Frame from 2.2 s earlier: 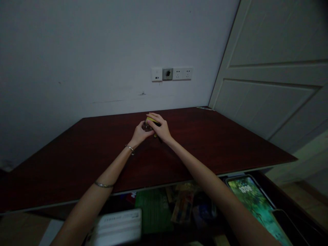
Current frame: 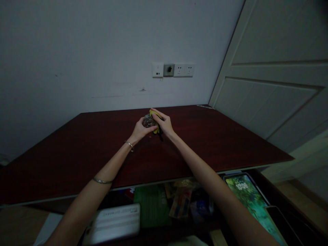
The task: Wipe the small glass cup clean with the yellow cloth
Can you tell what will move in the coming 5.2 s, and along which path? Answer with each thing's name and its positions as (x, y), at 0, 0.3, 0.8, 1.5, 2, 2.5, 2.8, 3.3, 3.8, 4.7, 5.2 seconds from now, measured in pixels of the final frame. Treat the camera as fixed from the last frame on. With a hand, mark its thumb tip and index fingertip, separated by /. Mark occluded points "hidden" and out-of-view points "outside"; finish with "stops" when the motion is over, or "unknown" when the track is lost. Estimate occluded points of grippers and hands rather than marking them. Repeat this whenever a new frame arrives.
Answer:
left hand: (157, 127)/(151, 119) (154, 122)/(151, 122) (148, 119)/(150, 126) (153, 128)/(148, 119) (154, 130)/(148, 117) (154, 130)/(149, 118) (155, 130)/(150, 118) (155, 132)/(151, 119) stops
right hand: (153, 115)/(150, 109) (152, 117)/(148, 108) (148, 128)/(149, 108) (150, 118)/(148, 111) (152, 117)/(148, 112) (151, 117)/(147, 113) (151, 118)/(147, 113) (149, 121)/(145, 117) (149, 119)/(146, 115) (149, 121)/(146, 117) (151, 118)/(148, 115)

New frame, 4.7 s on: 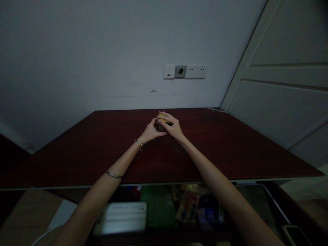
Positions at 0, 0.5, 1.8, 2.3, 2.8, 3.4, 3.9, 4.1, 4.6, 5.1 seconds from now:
yellow cloth: (165, 120) (167, 121) (164, 120) (164, 120) (164, 120) (168, 123) (166, 122) (169, 128) (168, 122) (166, 124)
right hand: (160, 122)/(157, 117) (162, 119)/(159, 116) (160, 122)/(157, 117) (159, 124)/(156, 119) (159, 123)/(156, 119) (162, 121)/(159, 117) (161, 122)/(158, 118) (165, 117)/(162, 115) stops

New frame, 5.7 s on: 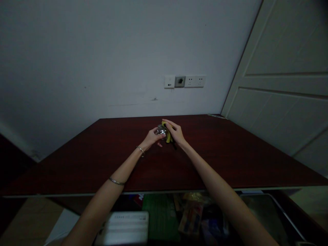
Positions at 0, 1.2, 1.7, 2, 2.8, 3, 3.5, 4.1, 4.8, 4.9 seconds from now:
left hand: (166, 135)/(164, 131) (165, 139)/(162, 130) (167, 138)/(163, 128) (167, 138)/(162, 127) (167, 140)/(162, 127) (167, 141)/(163, 128) (167, 142)/(162, 128) (167, 138)/(163, 126) (164, 134)/(164, 134) (163, 133)/(163, 136)
right hand: (167, 123)/(163, 120) (161, 131)/(163, 120) (163, 128)/(160, 123) (165, 126)/(162, 122) (163, 129)/(160, 124) (163, 128)/(160, 125) (162, 129)/(160, 125) (163, 129)/(160, 123) (163, 139)/(162, 119) (162, 140)/(162, 120)

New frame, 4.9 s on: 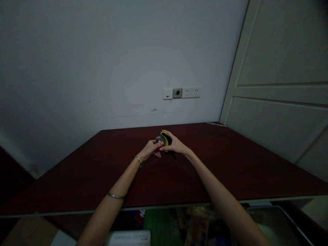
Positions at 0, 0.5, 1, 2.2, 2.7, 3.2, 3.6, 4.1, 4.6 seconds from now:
left hand: (164, 143)/(163, 145) (163, 147)/(160, 135) (166, 150)/(163, 138) (168, 151)/(161, 135) (168, 151)/(162, 136) (168, 152)/(161, 135) (168, 150)/(161, 135) stops
right hand: (162, 150)/(162, 130) (162, 140)/(163, 132) (162, 140)/(162, 133) (166, 134)/(163, 132) (166, 134)/(164, 131) (166, 134)/(163, 131) (164, 137)/(161, 133) (161, 141)/(158, 136) (160, 142)/(157, 137)

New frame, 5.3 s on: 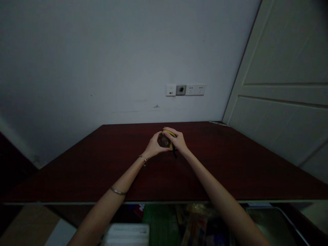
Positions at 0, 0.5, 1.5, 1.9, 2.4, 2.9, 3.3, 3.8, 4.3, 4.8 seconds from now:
left hand: (170, 149)/(165, 132) (171, 147)/(165, 134) (169, 144)/(166, 135) (169, 144)/(166, 136) (170, 146)/(166, 135) (167, 144)/(166, 137) (168, 145)/(166, 137) (169, 143)/(166, 135) (169, 144)/(165, 136) (165, 138)/(165, 136)
right hand: (166, 133)/(163, 129) (166, 133)/(163, 129) (163, 137)/(161, 132) (164, 139)/(161, 134) (165, 135)/(162, 132) (164, 136)/(160, 132) (165, 135)/(162, 131) (166, 133)/(163, 129) (168, 130)/(164, 128) (164, 145)/(164, 126)

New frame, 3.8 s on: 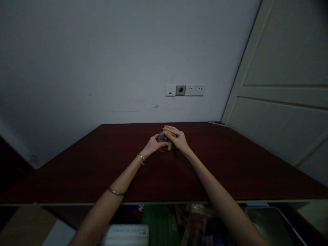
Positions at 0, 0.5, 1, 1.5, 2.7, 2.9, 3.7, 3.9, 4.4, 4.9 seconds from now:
right hand: (166, 134)/(163, 129) (168, 131)/(164, 128) (163, 145)/(163, 126) (167, 134)/(168, 126) (166, 132)/(163, 129) (163, 136)/(160, 132) (165, 133)/(163, 130) (164, 135)/(161, 132) (165, 134)/(162, 131) (167, 132)/(163, 129)

